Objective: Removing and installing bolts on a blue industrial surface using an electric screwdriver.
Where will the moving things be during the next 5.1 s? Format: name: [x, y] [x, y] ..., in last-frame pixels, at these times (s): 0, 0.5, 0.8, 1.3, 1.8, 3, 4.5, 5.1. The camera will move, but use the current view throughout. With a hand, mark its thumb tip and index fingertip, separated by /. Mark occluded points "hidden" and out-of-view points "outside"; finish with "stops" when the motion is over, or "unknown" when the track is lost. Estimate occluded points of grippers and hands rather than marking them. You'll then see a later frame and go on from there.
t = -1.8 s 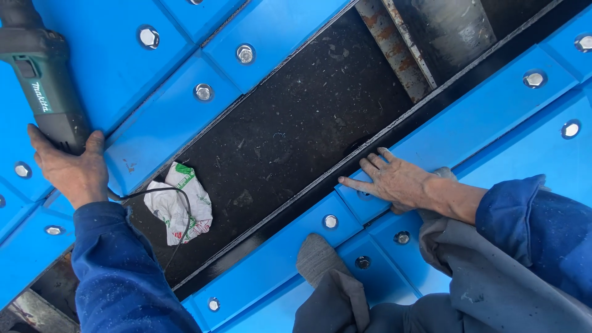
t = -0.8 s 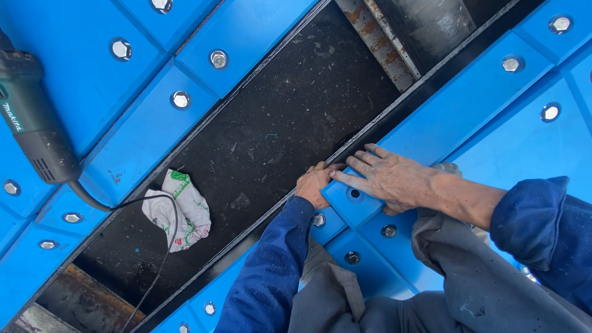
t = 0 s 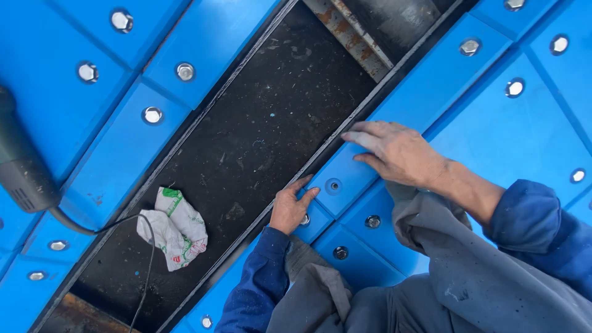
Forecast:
long blue plastic strip: [407, 113] [393, 117] [390, 121] [390, 122] [396, 118] [392, 120] stops
silver hex bolt: hidden [527, 248] [527, 248] [514, 227] [323, 189] [315, 196] stops
left hand: [319, 193]/[311, 178] [313, 185]/[304, 175] [311, 188]/[301, 179] [308, 186]/[301, 179] [305, 194]/[297, 185] [308, 194]/[302, 186] stops
right hand: [369, 177]/[348, 146] [485, 214]/[504, 200] [436, 229]/[453, 208] [504, 223]/[512, 217] [331, 187]/[323, 175] [326, 199]/[331, 187] [330, 198]/[327, 184] [331, 195]/[336, 185]

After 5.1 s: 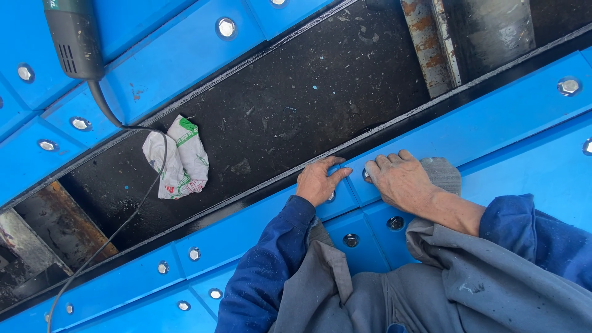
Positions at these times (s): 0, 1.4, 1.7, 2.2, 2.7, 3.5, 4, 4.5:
left hand: [351, 172]/[343, 162] [351, 171]/[343, 160] [367, 200]/[346, 159] [369, 206]/[344, 158] stops
right hand: [373, 179]/[382, 172] [374, 180]/[380, 172] [369, 181]/[386, 171] [368, 182]/[378, 169] [381, 183]/[376, 171] [372, 182]/[380, 170] [374, 180]/[377, 167] [388, 177]/[375, 169]

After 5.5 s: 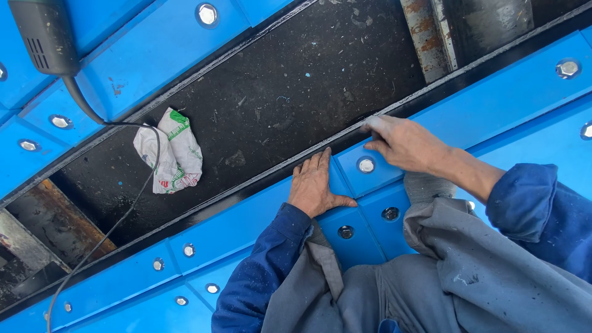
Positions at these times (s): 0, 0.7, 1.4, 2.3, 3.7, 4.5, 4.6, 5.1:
left hand: [357, 209]/[330, 148] [343, 208]/[326, 154] [328, 187]/[319, 180] [330, 188]/[319, 186] [330, 193]/[317, 188] [330, 192]/[321, 187] [330, 192]/[320, 187] [330, 191]/[319, 183]
right hand: [366, 158]/[366, 141] [369, 201]/[337, 151] [335, 180]/[323, 161] [344, 165]/[333, 151] stops

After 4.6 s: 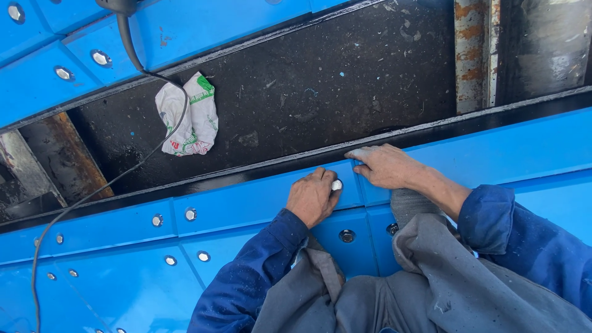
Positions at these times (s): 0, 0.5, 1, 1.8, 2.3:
silver hex bolt: [337, 185] [336, 184] [334, 185] [309, 178] [320, 173]
left hand: [338, 190]/[329, 184] [338, 189]/[329, 178] [337, 189]/[327, 177] [303, 179]/[304, 175] [312, 170]/[314, 170]
right hand: [355, 170]/[348, 155] [355, 171]/[348, 156] [353, 174]/[344, 155] [337, 195]/[335, 186] [326, 186]/[320, 167]

